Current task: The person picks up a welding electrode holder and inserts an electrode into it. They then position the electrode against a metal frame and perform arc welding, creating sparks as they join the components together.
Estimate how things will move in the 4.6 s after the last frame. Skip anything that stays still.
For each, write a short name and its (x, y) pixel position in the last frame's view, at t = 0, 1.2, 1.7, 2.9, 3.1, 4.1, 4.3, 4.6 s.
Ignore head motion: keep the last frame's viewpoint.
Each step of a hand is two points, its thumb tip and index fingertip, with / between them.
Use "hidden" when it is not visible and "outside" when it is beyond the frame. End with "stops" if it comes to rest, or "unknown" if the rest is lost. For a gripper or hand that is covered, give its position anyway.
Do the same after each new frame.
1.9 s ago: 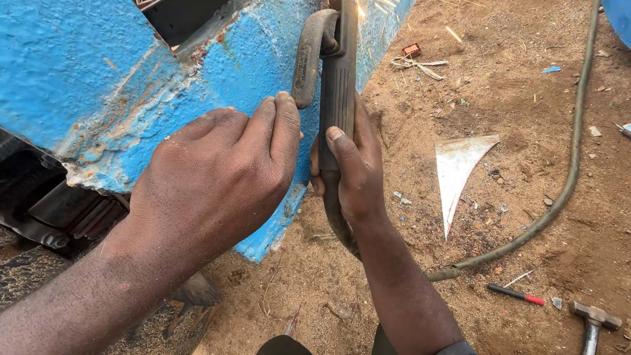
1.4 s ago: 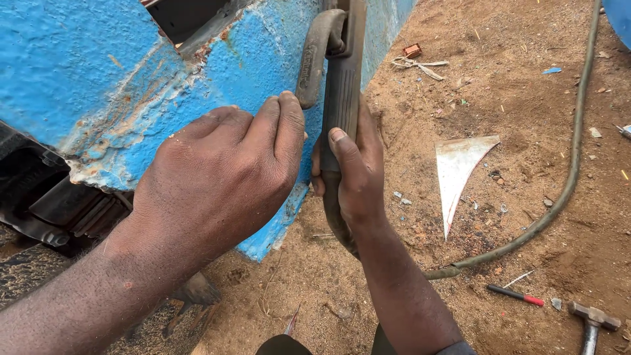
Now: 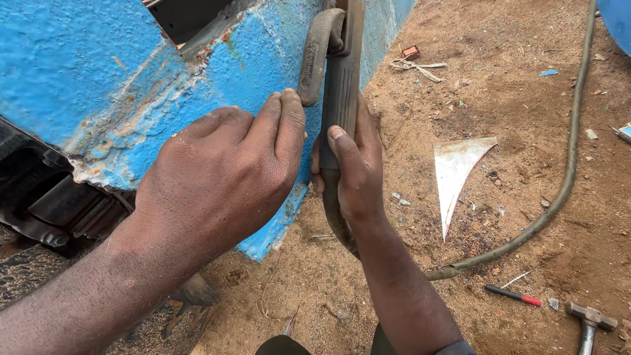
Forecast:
welding electrode holder with cable: (341, 84) (342, 84) (341, 83) (342, 82) (340, 83) (424, 180) (420, 202) (436, 237)
left hand: (274, 140)/(284, 97) (276, 143)/(285, 92) (276, 142)/(286, 99) (277, 142)/(287, 94) (274, 143)/(286, 94) (294, 134)/(291, 109) (339, 176)/(328, 155) (359, 277)/(363, 263)
right hand: (337, 130)/(340, 85) (334, 129)/(338, 86) (337, 129)/(337, 88) (337, 126)/(336, 86) (337, 125)/(336, 84) (416, 203)/(402, 178) (443, 215)/(411, 207) (447, 241)/(429, 237)

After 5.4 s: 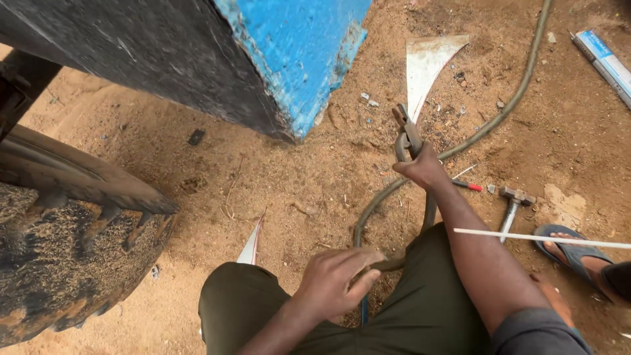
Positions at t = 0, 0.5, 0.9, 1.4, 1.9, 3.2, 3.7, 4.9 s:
welding electrode holder with cable: (410, 140) (398, 156) (401, 143) (373, 168) (364, 189) hidden (414, 249) (360, 127)
long white welding electrode rod: (542, 238) (567, 277) (318, 211) (262, 202) (251, 214) (248, 212) (380, 142) outside
left hand: (376, 271)/(379, 256) (530, 283)/(543, 255) (305, 238)/(310, 236) (243, 218)/(245, 214) (237, 221)/(238, 213) (203, 207)/(191, 206) (219, 183)/(205, 167) (321, 176)/(279, 104)
right hand: (393, 166)/(416, 149) (386, 181)/(402, 161) (392, 177)/(403, 149) (384, 215)/(381, 154) (385, 231)/(363, 168) unknown

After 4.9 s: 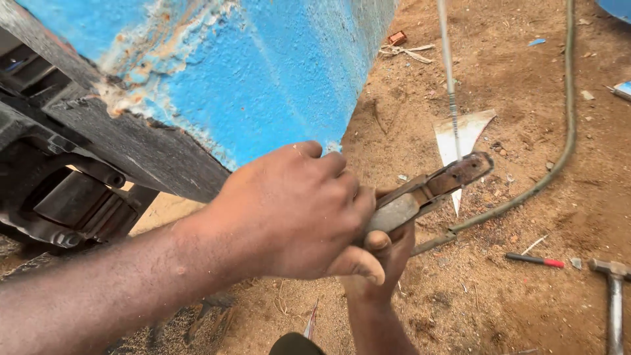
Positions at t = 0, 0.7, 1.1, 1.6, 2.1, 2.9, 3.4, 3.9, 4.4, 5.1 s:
welding electrode holder with cable: (404, 205) (369, 205) (366, 203) (362, 195) (353, 191) (348, 188) (396, 196) (360, 182) (353, 187) (351, 193)
long white welding electrode rod: (449, 69) (412, 69) (409, 65) (399, 32) (385, 14) (376, 16) (401, 12) (383, 10) (377, 14) (378, 14)
left hand: (372, 263)/(319, 192) (345, 269)/(301, 205) (330, 293)/(288, 210) (323, 278)/(283, 205) (325, 254)/(272, 200) (326, 248)/(269, 201) (327, 256)/(272, 201) (346, 233)/(294, 194) (339, 240)/(278, 204) (337, 244)/(277, 202)
right hand: (380, 239)/(379, 196) (373, 227)/(338, 191) (373, 219)/(336, 187) (365, 209)/(344, 185) (348, 200)/(337, 184) (342, 200)/(330, 185) (427, 197)/(381, 177) (348, 189)/(345, 176) (339, 195)/(338, 182) (340, 201)/(339, 184)

